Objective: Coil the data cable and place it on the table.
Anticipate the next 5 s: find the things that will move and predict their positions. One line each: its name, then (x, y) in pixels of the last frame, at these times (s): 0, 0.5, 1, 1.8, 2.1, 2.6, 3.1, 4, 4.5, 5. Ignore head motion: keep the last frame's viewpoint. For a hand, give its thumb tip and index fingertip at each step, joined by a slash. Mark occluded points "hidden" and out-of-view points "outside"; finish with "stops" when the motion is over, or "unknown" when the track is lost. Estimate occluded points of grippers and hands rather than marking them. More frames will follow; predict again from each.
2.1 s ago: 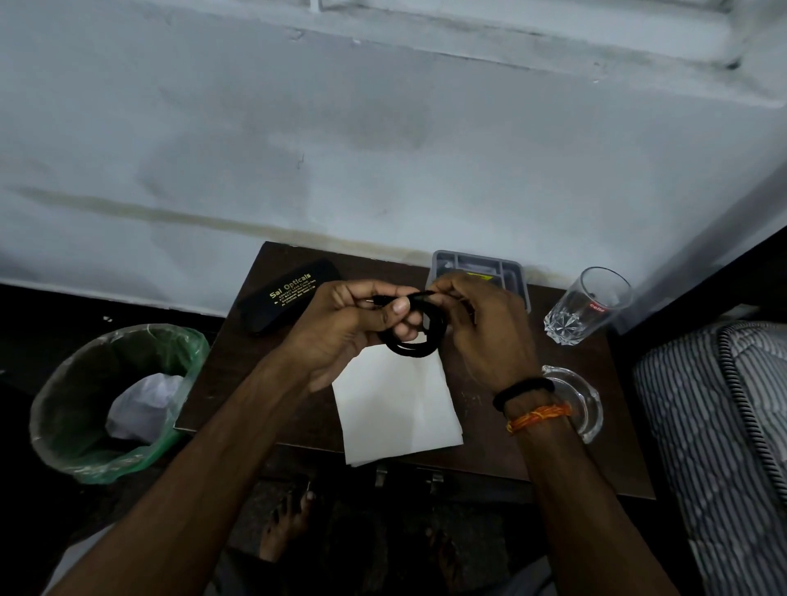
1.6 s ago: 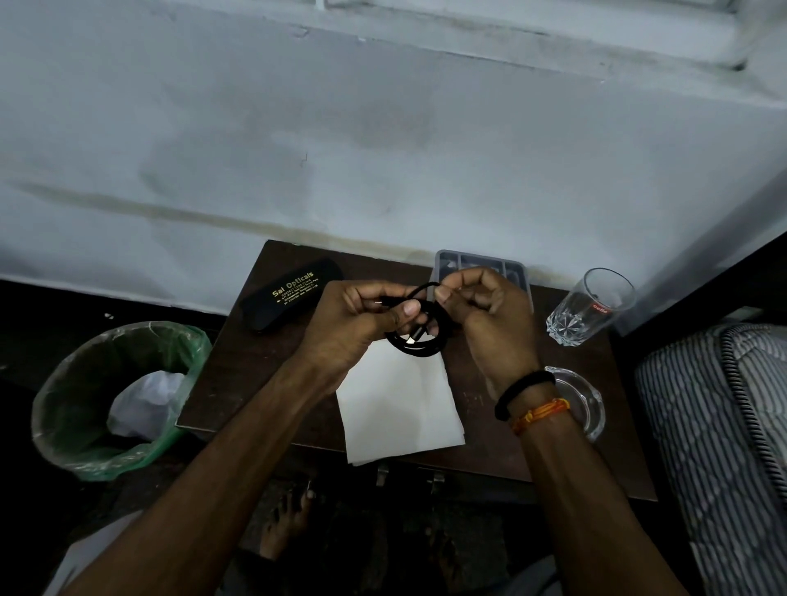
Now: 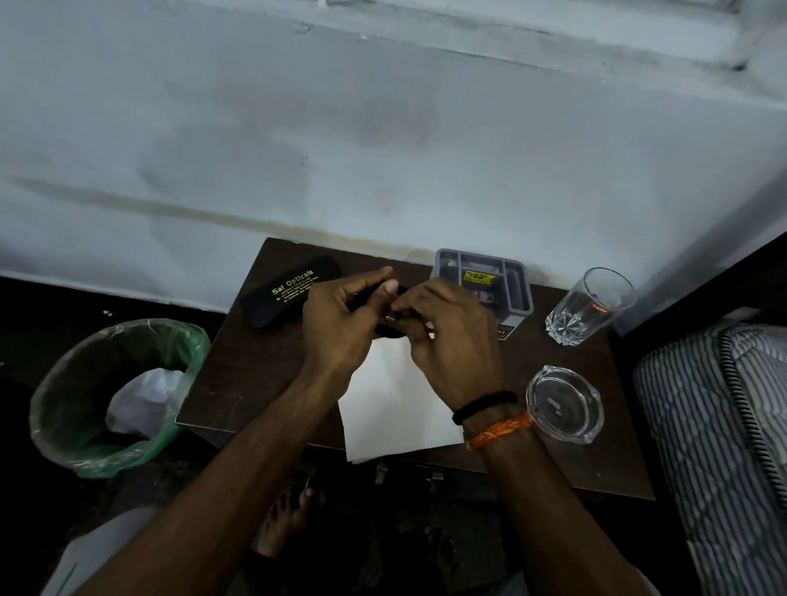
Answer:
coiled black data cable: (391, 313) (413, 303) (409, 310) (405, 301) (401, 301) (407, 295) (405, 311) (385, 318) (359, 287) (359, 287)
left hand: (389, 285)/(383, 266) (406, 290)/(416, 258) (396, 298)/(410, 273) (392, 288)/(398, 262) (392, 292)/(395, 265) (403, 309)/(398, 268) (394, 314)/(392, 295) (346, 328)/(331, 332) (332, 344)/(320, 336) (349, 378)/(344, 372)
right hand: (407, 313)/(396, 306) (448, 269)/(451, 269) (455, 282)/(485, 260) (433, 283)/(423, 289) (419, 304)/(424, 286) (426, 298)/(431, 279) (403, 334)/(402, 299) (390, 324)/(398, 326) (376, 315)/(373, 309) (413, 382)/(445, 373)

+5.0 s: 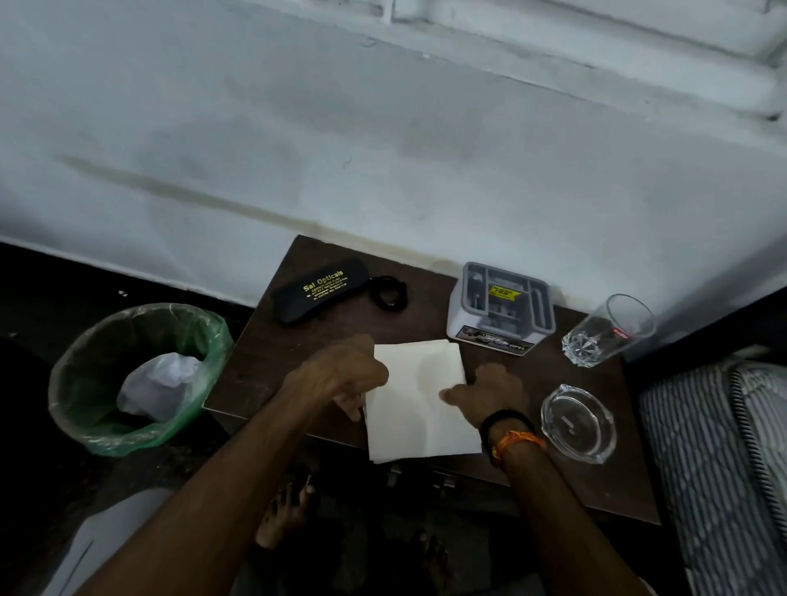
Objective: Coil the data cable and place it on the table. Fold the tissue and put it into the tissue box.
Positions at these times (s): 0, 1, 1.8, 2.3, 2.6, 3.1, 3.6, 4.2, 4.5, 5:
bunch of white tissues: (419, 401) (420, 399) (443, 390) (455, 349) (449, 357) (453, 339) (452, 346) (444, 360) (446, 346) (454, 343)
left hand: (379, 380)/(373, 373) (381, 381)/(372, 369) (385, 379)/(374, 364) (416, 266)/(445, 307) (448, 323)/(446, 320) (442, 314)/(452, 302) (452, 341)/(456, 317) (426, 355)/(422, 329) (422, 341)/(428, 324) (437, 352)/(444, 319)
right hand: (440, 390)/(470, 385) (444, 403)/(441, 367) (486, 368)/(489, 365) (499, 349)/(494, 339) (485, 347)/(477, 337) (461, 348)/(474, 308) (460, 353)/(474, 330) (453, 365)/(467, 339) (466, 360)/(467, 332) (461, 360)/(459, 325)

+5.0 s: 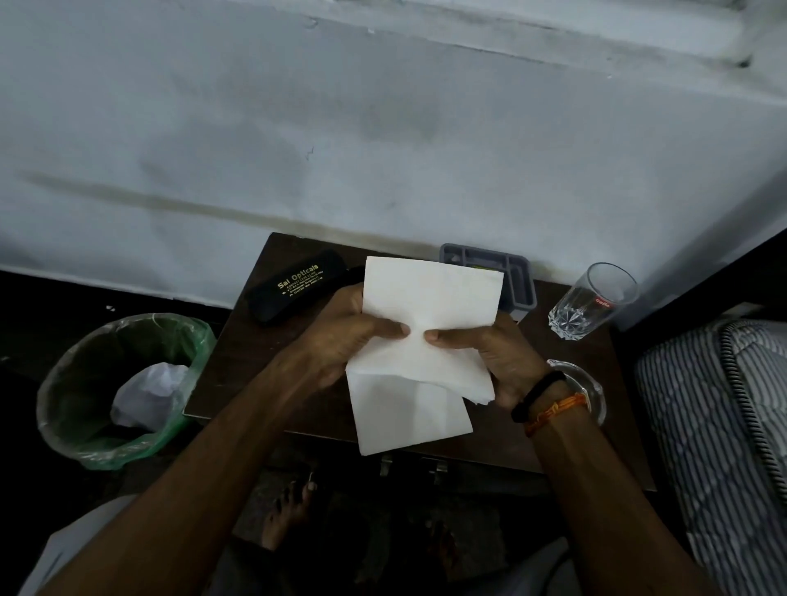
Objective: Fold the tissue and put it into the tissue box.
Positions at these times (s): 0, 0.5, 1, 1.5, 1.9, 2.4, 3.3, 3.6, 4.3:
bunch of white tissues: (427, 327) (431, 309) (430, 316) (431, 299) (441, 315) (500, 332) (471, 308) (470, 310) (505, 244)
left hand: (405, 337)/(411, 304) (411, 344)/(410, 298) (399, 335)/(424, 276) (416, 336)/(412, 295) (429, 302)/(428, 267) (459, 329)/(465, 296) (464, 308)/(456, 297) (458, 311)/(453, 294) (487, 251)/(479, 244)
right hand: (428, 342)/(426, 308) (431, 325)/(440, 292) (418, 307)/(420, 295) (388, 292)/(399, 283) (445, 287)/(431, 278) (502, 326)/(502, 302) (472, 310)/(480, 281) (469, 318)/(479, 287) (498, 275)/(504, 261)

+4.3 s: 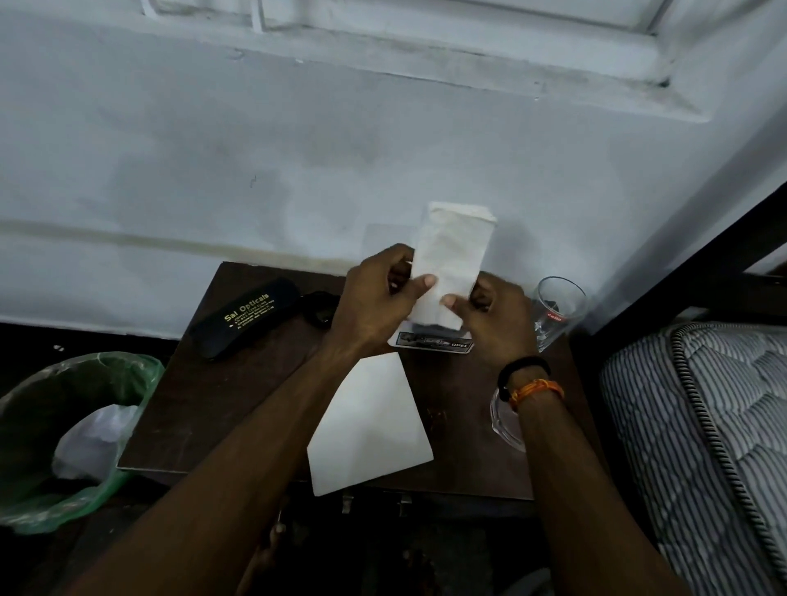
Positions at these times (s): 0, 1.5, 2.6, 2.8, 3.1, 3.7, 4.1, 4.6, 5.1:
bunch of white tissues: (449, 265) (423, 250) (425, 244) (424, 247) (425, 249) (429, 259) (423, 255) stops
left hand: (430, 274)/(423, 268) (390, 289)/(387, 286) (395, 284)/(406, 255) (391, 285)/(405, 262) (390, 286)/(405, 263) (392, 291)/(401, 281) stops
right hand: (446, 297)/(451, 282) (422, 283)/(421, 267) (423, 285)/(452, 239) (427, 286)/(430, 273) (423, 289)/(428, 284) (430, 288)/(432, 280) (432, 287)/(445, 302) (423, 293)/(430, 282) (421, 297)/(423, 270)

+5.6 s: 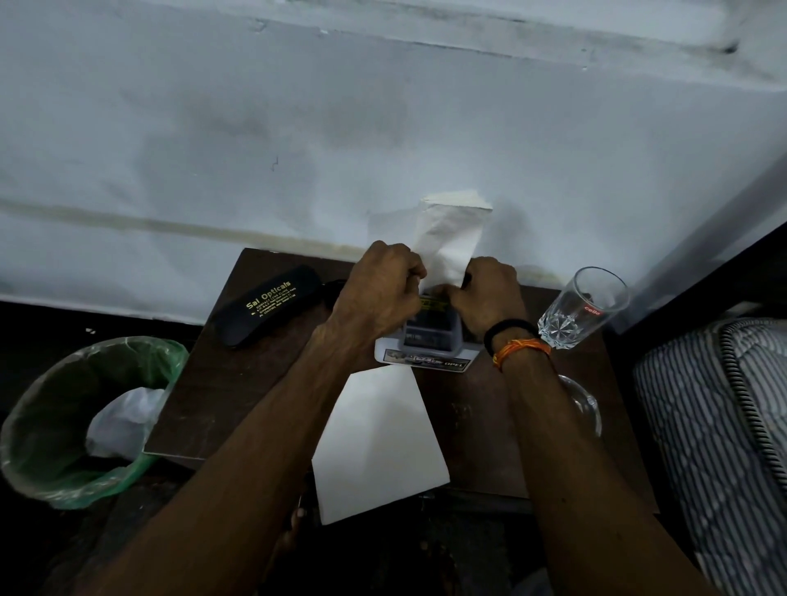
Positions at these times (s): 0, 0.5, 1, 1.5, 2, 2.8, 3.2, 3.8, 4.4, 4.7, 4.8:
bunch of white tissues: (450, 240) (450, 252) (448, 254) (445, 261) (444, 264) (417, 273) stops
bunch of white tissues: (379, 442) (379, 442) (379, 442) (379, 442) (379, 442) (377, 458) (360, 455) (361, 446) (375, 387) (384, 390) (385, 389)
left hand: (410, 277)/(422, 270) (413, 286)/(421, 280) (418, 275)/(426, 266) (420, 264)/(424, 263) (420, 278)/(422, 277) (367, 429)/(373, 367) (351, 448)/(330, 368) (358, 427)/(312, 355) (379, 348)/(383, 324) (377, 370)/(380, 337) (377, 373)/(374, 336)
right hand: (432, 286)/(448, 286) (448, 269)/(454, 263) (444, 284)/(451, 274) (451, 268)/(460, 269) (448, 281)/(457, 266) (408, 407)/(425, 365) (377, 426)/(425, 385) (389, 424)/(389, 400) (399, 370)/(403, 336) (394, 387)/(411, 347) (396, 392)/(413, 355)

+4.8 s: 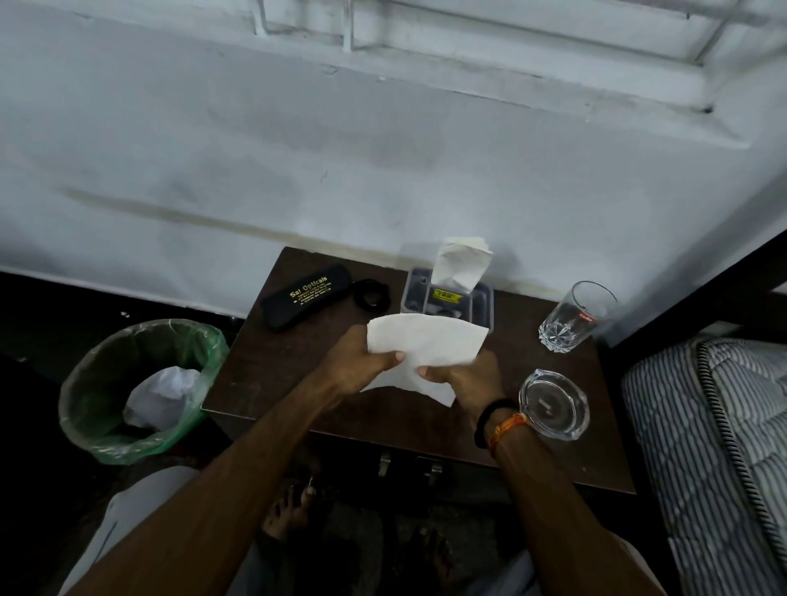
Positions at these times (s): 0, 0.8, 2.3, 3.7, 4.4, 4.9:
bunch of white tissues: (419, 356) (422, 323) (440, 308) (415, 307) (420, 327) (412, 342)
left hand: (404, 354)/(401, 325) (414, 325)/(415, 303) (422, 334)/(434, 278) (431, 298)/(439, 282) (427, 355)/(446, 334) (411, 370)/(415, 330)
right hand: (418, 372)/(434, 342) (428, 340)/(424, 316) (422, 317)/(435, 294) (442, 263)/(417, 260) (415, 311)/(424, 260) (411, 348)/(400, 308)

